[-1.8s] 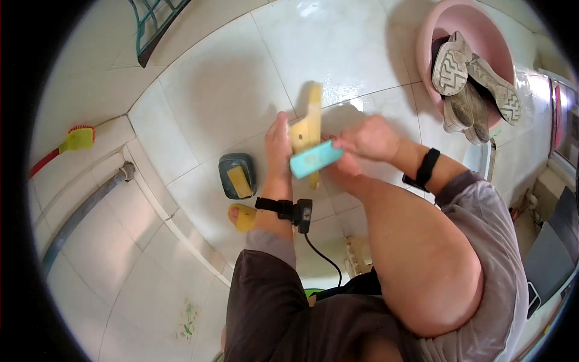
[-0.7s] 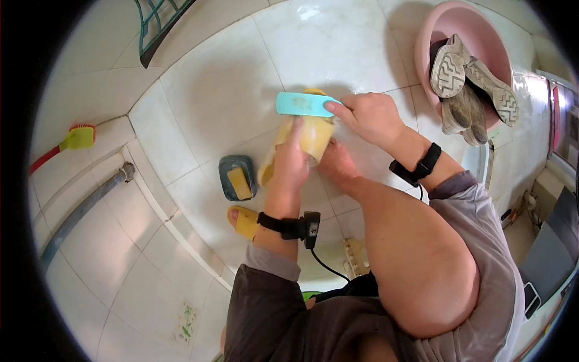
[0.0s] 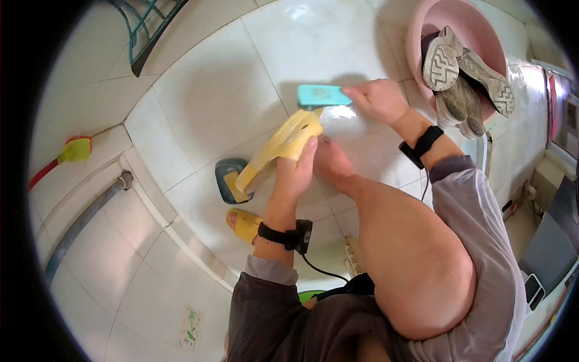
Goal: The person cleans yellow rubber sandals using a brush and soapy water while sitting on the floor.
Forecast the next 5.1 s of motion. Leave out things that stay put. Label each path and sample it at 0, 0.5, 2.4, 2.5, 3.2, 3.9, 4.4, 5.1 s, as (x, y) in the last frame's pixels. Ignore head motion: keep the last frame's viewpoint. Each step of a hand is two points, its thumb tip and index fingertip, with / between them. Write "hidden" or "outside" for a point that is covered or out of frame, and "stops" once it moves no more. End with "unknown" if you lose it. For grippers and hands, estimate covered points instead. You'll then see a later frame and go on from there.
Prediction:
yellow rubber sandal: (282, 145) (279, 147) (290, 130) (282, 128) (291, 130) (296, 123) (291, 112) (291, 112)
turquoise scrub brush: (325, 95) (322, 100) (317, 97) (319, 109) (318, 103) (347, 92) (329, 114) (329, 118)
left hand: (314, 140)/(314, 129) (310, 141)/(308, 130) (263, 126)/(279, 109) (260, 125)/(277, 107) (264, 123)/(281, 107) (290, 106)/(289, 107) (293, 140)/(279, 116) (285, 144)/(271, 113)
right hand: (344, 92)/(357, 100) (342, 98)/(350, 106) (336, 103)/(344, 120) (338, 108)/(344, 123) (338, 103)/(339, 111) (370, 100)/(376, 108) (351, 119)/(349, 111) (343, 118)/(348, 112)

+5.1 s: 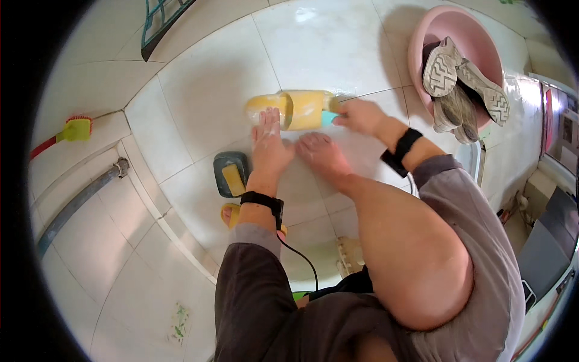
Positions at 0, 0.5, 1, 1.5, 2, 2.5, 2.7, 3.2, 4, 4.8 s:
yellow rubber sandal: (293, 110) (290, 110) (291, 110) (291, 110) (292, 110) (290, 111) (292, 110) (298, 102) (302, 84) (306, 105)
turquoise scrub brush: (329, 118) (338, 104) (335, 111) (327, 116) (335, 102) (335, 105) (326, 119) (358, 68) (323, 98) (334, 108)
left hand: (284, 141)/(273, 109) (283, 144)/(274, 110) (280, 145)/(273, 112) (283, 145)/(273, 110) (283, 146)/(274, 110) (284, 147)/(273, 111) (288, 144)/(274, 111) (312, 117)/(304, 124) (310, 122)/(297, 110) (294, 135)/(280, 97)
right hand: (343, 118)/(347, 113) (350, 112)/(352, 107) (350, 115)/(350, 109) (335, 119)/(337, 110) (345, 114)/(348, 108) (348, 111)/(352, 108) (334, 120)/(338, 113) (371, 94)/(380, 98) (342, 105)/(345, 102) (350, 125)/(352, 121)

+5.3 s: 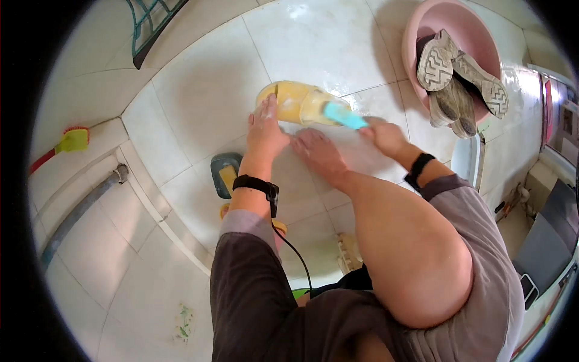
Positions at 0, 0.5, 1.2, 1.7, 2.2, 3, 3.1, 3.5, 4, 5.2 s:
yellow rubber sandal: (302, 103) (302, 103) (304, 103) (301, 103) (299, 102) (300, 113) (298, 115) (294, 114) (294, 122) (294, 129)
turquoise scrub brush: (345, 116) (325, 113) (318, 119) (326, 98) (319, 113) (318, 114) (325, 110) (330, 93) (312, 99) (318, 88)
left hand: (284, 131)/(273, 95) (287, 131)/(274, 92) (285, 129)/(274, 91) (284, 127)/(275, 91) (281, 127)/(269, 91) (286, 117)/(275, 124) (284, 120)/(274, 130) (296, 114)/(300, 108) (314, 135)/(314, 125) (311, 138)/(310, 132)
right hand: (364, 129)/(366, 123) (345, 127)/(349, 124) (339, 129)/(344, 122) (339, 113)/(346, 111) (336, 117)/(342, 113) (325, 123)/(333, 116) (341, 116)/(346, 110) (348, 110)/(351, 111) (324, 119)/(350, 120) (330, 103)/(351, 107)

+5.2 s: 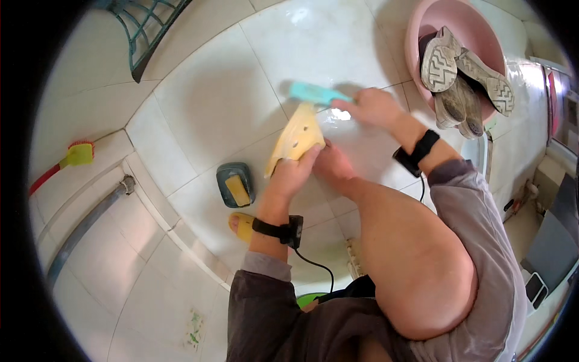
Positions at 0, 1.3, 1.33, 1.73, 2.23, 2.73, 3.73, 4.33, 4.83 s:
yellow rubber sandal: (297, 138) (288, 135) (290, 135) (297, 118) (287, 132) (291, 138) (290, 124) (294, 124) (287, 114)
turquoise scrub brush: (318, 94) (309, 110) (300, 117) (274, 143) (296, 111) (313, 109) (318, 76) (314, 71) (315, 101)
left hand: (314, 147)/(312, 140) (308, 141)/(306, 131) (307, 138)/(305, 127) (312, 139)/(313, 136) (309, 134)/(294, 134) (306, 147)/(298, 140) (273, 130)/(277, 123) (287, 143)/(284, 111) (299, 134)/(287, 107)
right hand: (332, 109)/(353, 111) (318, 123)/(349, 123) (317, 125)/(347, 123) (302, 139)/(329, 127) (317, 120)/(348, 114) (329, 117)/(347, 127) (334, 96)/(338, 107) (328, 100)/(334, 90) (330, 113)/(339, 108)

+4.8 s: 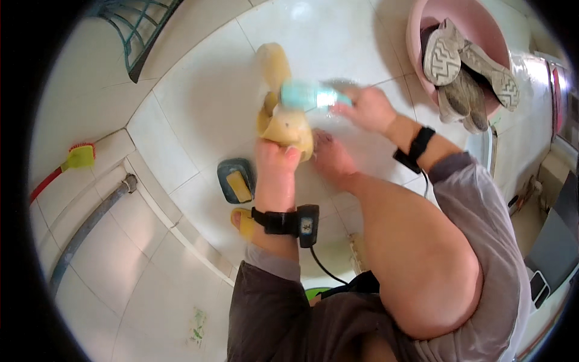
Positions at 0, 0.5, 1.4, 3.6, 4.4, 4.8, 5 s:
yellow rubber sandal: (283, 110) (283, 101) (291, 101) (297, 121) (287, 127) (282, 129) (283, 107)
turquoise scrub brush: (313, 96) (300, 119) (303, 85) (326, 89) (293, 110) (304, 101) (345, 96)
left hand: (296, 131)/(283, 103) (266, 108)/(279, 92) (256, 114)/(273, 91) (309, 134)/(298, 129) (308, 129)/(310, 129) (327, 119)/(329, 121) (316, 121)/(317, 119)
right hand: (328, 108)/(338, 102) (320, 122)/(341, 120) (323, 100)/(342, 103) (343, 103)/(367, 114) (317, 119)/(343, 116) (337, 111)/(360, 109) (357, 109)/(373, 106)

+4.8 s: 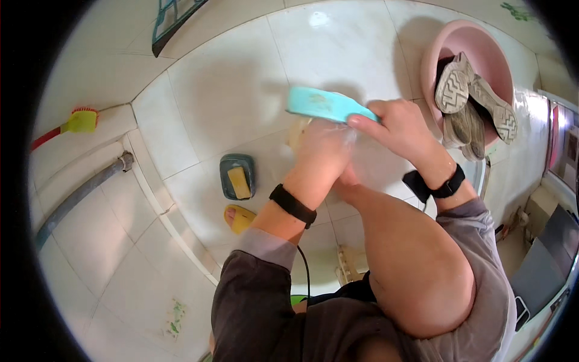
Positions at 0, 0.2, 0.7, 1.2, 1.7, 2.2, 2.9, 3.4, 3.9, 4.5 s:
yellow rubber sandal: (300, 129) (304, 108) (302, 129) (307, 105) (299, 131) (291, 111) (303, 115) (313, 121) (319, 118) (320, 112)
turquoise scrub brush: (328, 106) (367, 110) (326, 107) (361, 108) (330, 108) (334, 107) (348, 103) (366, 104) (366, 124) (336, 117)
left hand: (347, 127)/(347, 130) (334, 127)/(335, 126) (349, 130)/(352, 125) (335, 125)/(333, 124) (340, 129)/(341, 126) (326, 129)/(325, 128) (322, 127)/(304, 128) (305, 117)/(292, 113) (295, 138)/(285, 107) (286, 149)/(290, 118)
right hand: (359, 122)/(377, 124) (378, 123)/(389, 124) (359, 123)/(377, 121) (372, 123)/(389, 126) (358, 125)/(377, 124) (348, 122)/(368, 126) (359, 115)/(361, 119) (382, 119)/(390, 126) (394, 136)/(391, 132) (354, 130)/(355, 123)

